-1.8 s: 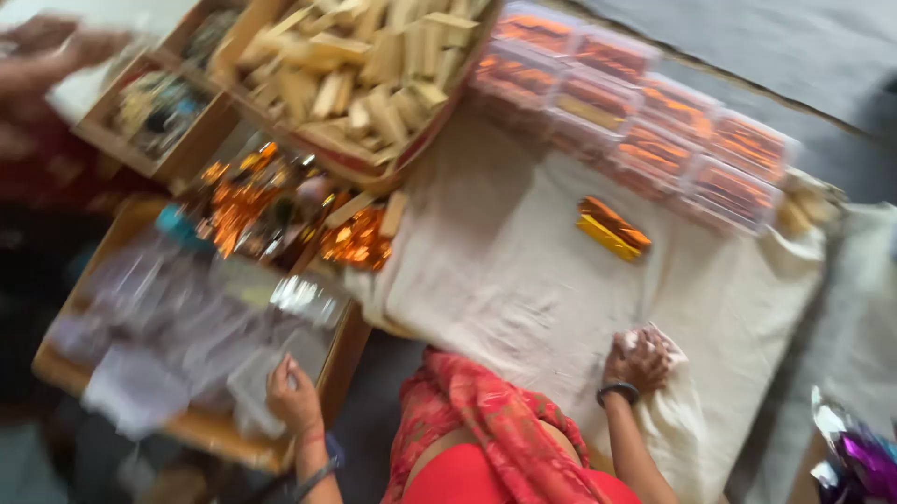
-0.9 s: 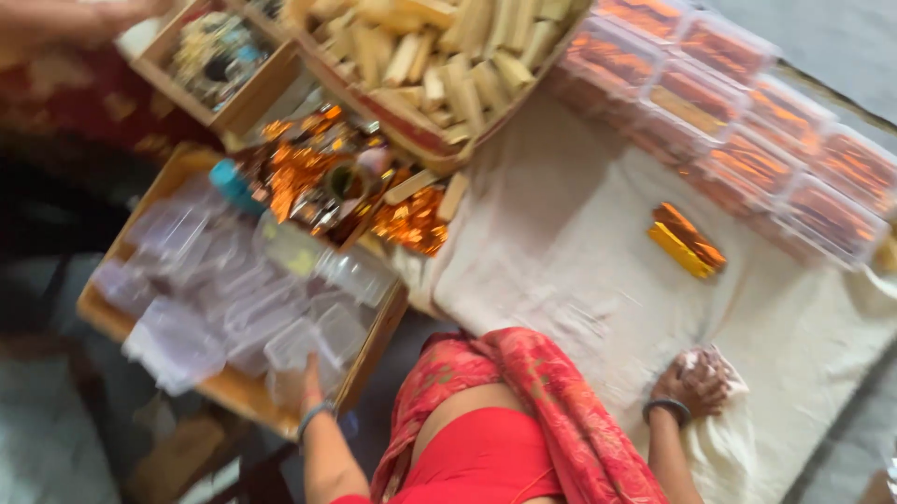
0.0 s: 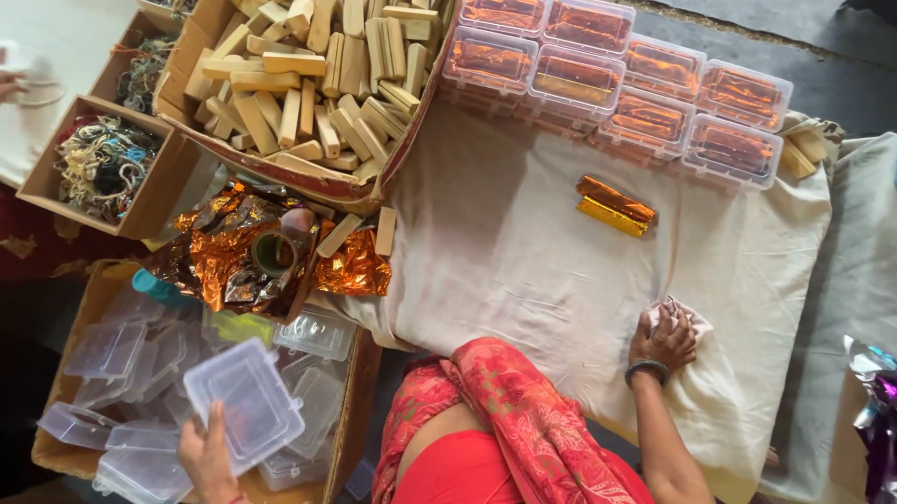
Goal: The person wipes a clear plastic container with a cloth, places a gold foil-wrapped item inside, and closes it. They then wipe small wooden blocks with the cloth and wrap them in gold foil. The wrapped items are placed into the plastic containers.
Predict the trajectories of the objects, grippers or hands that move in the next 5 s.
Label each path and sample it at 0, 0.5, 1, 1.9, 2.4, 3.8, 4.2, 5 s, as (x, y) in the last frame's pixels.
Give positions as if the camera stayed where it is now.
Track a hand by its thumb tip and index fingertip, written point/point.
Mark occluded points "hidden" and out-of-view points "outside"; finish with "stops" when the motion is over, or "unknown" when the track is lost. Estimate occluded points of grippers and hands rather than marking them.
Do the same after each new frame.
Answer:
clear plastic hinged container: (245, 405) (512, 269) (559, 265) (563, 258) (556, 266) (565, 258) (567, 258) (582, 273)
pale pink wiping cloth: (678, 319) (681, 321) (680, 326) (669, 297) (594, 229) (688, 279) stops
left hand: (217, 404)/(213, 406) (498, 252)/(490, 241) (542, 242)/(531, 228) (560, 303)/(516, 252) (562, 307)/(523, 254) (559, 308)/(519, 250) (561, 303)/(522, 250) (565, 315)/(543, 253)
right hand: (643, 313)/(659, 310) (645, 313)/(664, 308) (643, 318)/(662, 312) (657, 301)/(667, 289) (566, 244)/(572, 227) (599, 293)/(603, 280) (572, 294)/(570, 293) (577, 296)/(576, 296)

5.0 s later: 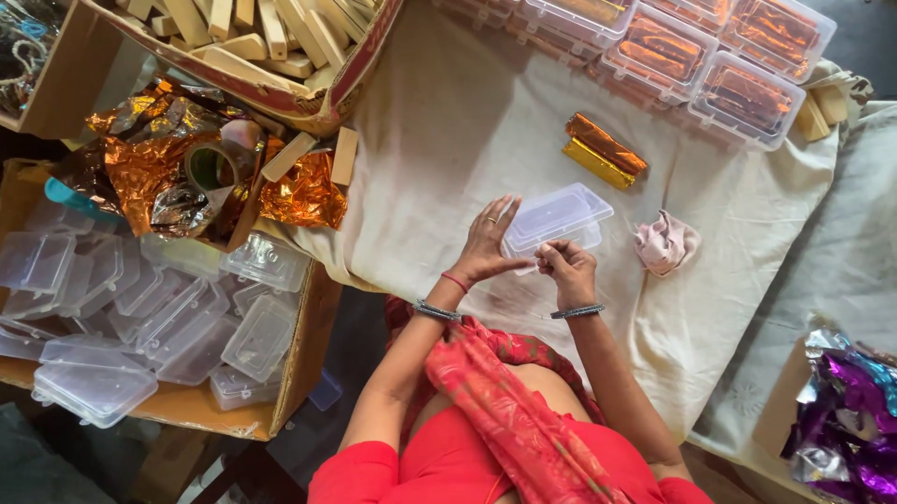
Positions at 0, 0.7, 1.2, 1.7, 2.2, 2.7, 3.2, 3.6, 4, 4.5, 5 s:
clear plastic hinged container: (556, 224) (526, 224) (533, 236) (525, 230) (522, 226) (515, 216) (529, 203) (541, 197) (534, 193) (536, 200) (521, 197)
pale pink wiping cloth: (664, 244) (656, 241) (543, 185) (541, 193) (550, 195) (551, 234) (503, 252) (537, 220) (516, 234) (516, 247) (602, 244)
left hand: (532, 266)/(518, 197) (471, 189)/(497, 198) (490, 198)/(517, 200) (478, 192)/(513, 198) (478, 191)/(507, 192) (492, 206)/(488, 203) (497, 196)/(508, 197) (518, 206)/(516, 196) (504, 197)/(503, 195) (509, 203)/(506, 197) (493, 185)/(475, 169)
right hand: (548, 247)/(546, 247) (643, 252)/(649, 237) (532, 203)/(542, 176) (536, 201)/(538, 177) (549, 209)/(552, 181) (550, 247)/(548, 227) (494, 261)/(485, 243) (528, 239)/(527, 213) (512, 240)/(510, 224) (508, 252)/(518, 238) (605, 252)/(611, 236)

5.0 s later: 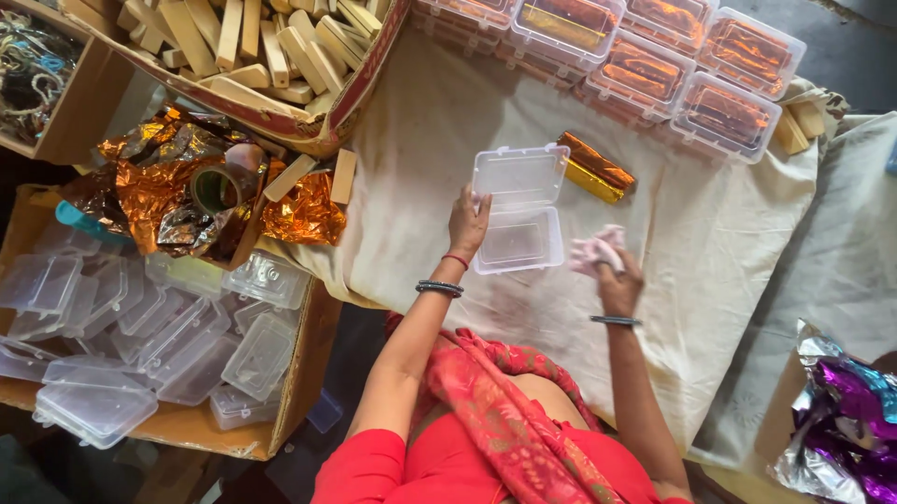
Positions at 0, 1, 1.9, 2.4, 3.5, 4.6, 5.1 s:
pale pink wiping cloth: (597, 251) (665, 294) stops
gold foil-wrapped block: (591, 182) (592, 180) (589, 182) (534, 226) (504, 216) (516, 216) (516, 216)
orange foil-wrapped block: (598, 161) (598, 161) (598, 161) (598, 161) (598, 161) (584, 164) (566, 223)
left hand: (491, 197)/(474, 182) (481, 244)/(472, 214) stops
right hand: (601, 259)/(606, 244) (599, 196)/(602, 180) (596, 202)/(602, 184) (547, 241)/(546, 217) (525, 220)/(526, 214) (591, 183)/(601, 167) (580, 234)/(579, 216)

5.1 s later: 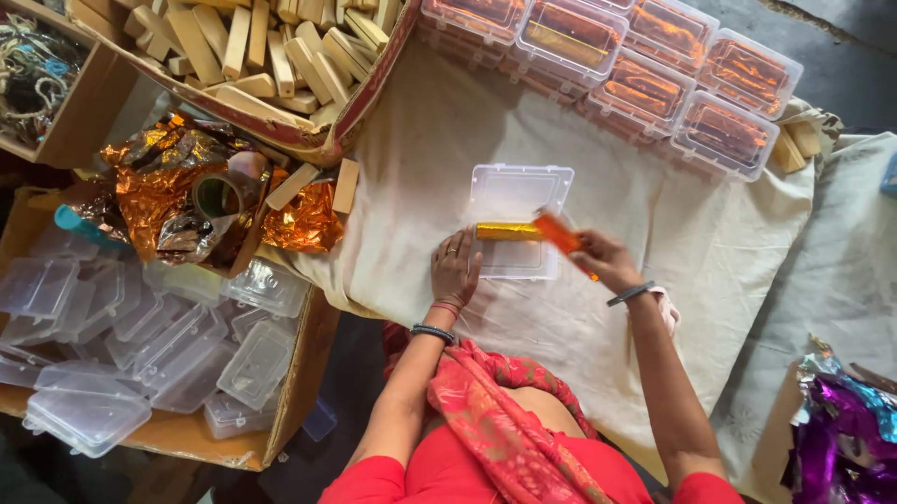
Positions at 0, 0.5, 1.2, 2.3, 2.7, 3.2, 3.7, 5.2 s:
clear plastic hinged container: (517, 220) (517, 217) (517, 223) (520, 248) (519, 251) (515, 251) (516, 254) (508, 242)
orange foil-wrapped block: (563, 242) (506, 257) (510, 261) (515, 265) (515, 265) (515, 265) (513, 261) (506, 253)
left hand: (479, 254)/(469, 225) (485, 259)/(480, 232) (486, 261)/(479, 237) (495, 263)/(488, 239) (483, 266)/(482, 249) (462, 256)/(458, 243) (478, 257)/(471, 242) (479, 245)/(473, 237)
right hand: (576, 252)/(576, 234) (517, 264)/(510, 248) (536, 271)/(532, 254) (533, 277)/(535, 257) (547, 272)/(552, 256) (571, 258)/(578, 249) (549, 266)/(566, 250) (537, 265)/(545, 254)

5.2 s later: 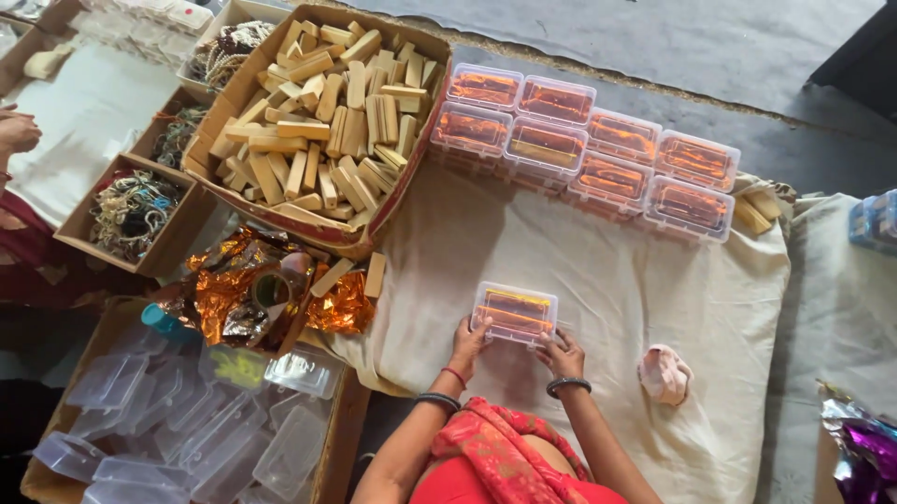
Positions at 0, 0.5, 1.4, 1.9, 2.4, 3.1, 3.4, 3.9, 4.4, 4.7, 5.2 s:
clear plastic hinged container: (514, 314) (486, 250) (458, 229) (458, 221) (457, 214) (459, 213) (458, 211) stops
gold foil-wrapped block: (517, 298) (487, 235) (460, 216) (460, 208) (460, 202) (461, 201) (460, 199) stops
orange foil-wrapped block: (513, 323) (484, 259) (456, 237) (456, 228) (455, 221) (456, 221) (457, 219) stops
left hand: (488, 318)/(483, 313) (460, 258)/(456, 262) (438, 239)/(419, 246) (451, 235)/(448, 239) (452, 231)/(427, 230) (452, 228)/(444, 233) (450, 232)/(449, 230) (454, 243)/(448, 241) (460, 226)/(460, 218) (463, 224)/(461, 223) (458, 231)/(460, 229)
right hand: (544, 333)/(552, 325) (572, 328)/(591, 318) (620, 355)/(631, 348) (619, 351)/(630, 344) (619, 348)/(630, 341) stops

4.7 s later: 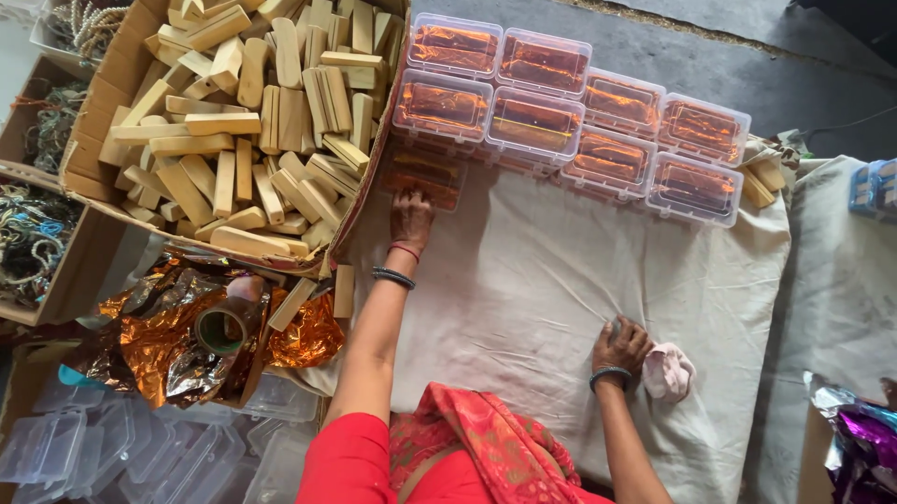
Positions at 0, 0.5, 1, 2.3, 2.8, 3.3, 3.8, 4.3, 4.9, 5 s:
pale pink wiping cloth: (669, 371) (669, 371) (669, 371) (670, 357) (643, 358) (647, 359) (664, 371) (660, 368) (652, 356) (652, 356)
handful of small wooden blocks: hidden hidden hidden hidden hidden (290, 176) (309, 174) (333, 159) (464, 243) (514, 271)
left hand: (429, 200)/(427, 198) (424, 206)/(425, 204) (429, 227)/(422, 202) (479, 355)/(468, 316) (450, 305)/(447, 287) (320, 171)/(284, 160) (346, 181)/(292, 160) (339, 176)/(323, 139) (455, 233)/(444, 220) (511, 255)/(503, 250)
right hand: (608, 324)/(619, 315) (607, 323)/(620, 315) (606, 322)/(617, 314) (651, 351)/(656, 336) (612, 349)/(621, 336) (615, 358)/(627, 344) (623, 374)/(637, 355) (619, 371)/(634, 352) (618, 363)/(629, 345) (618, 362)/(629, 344)

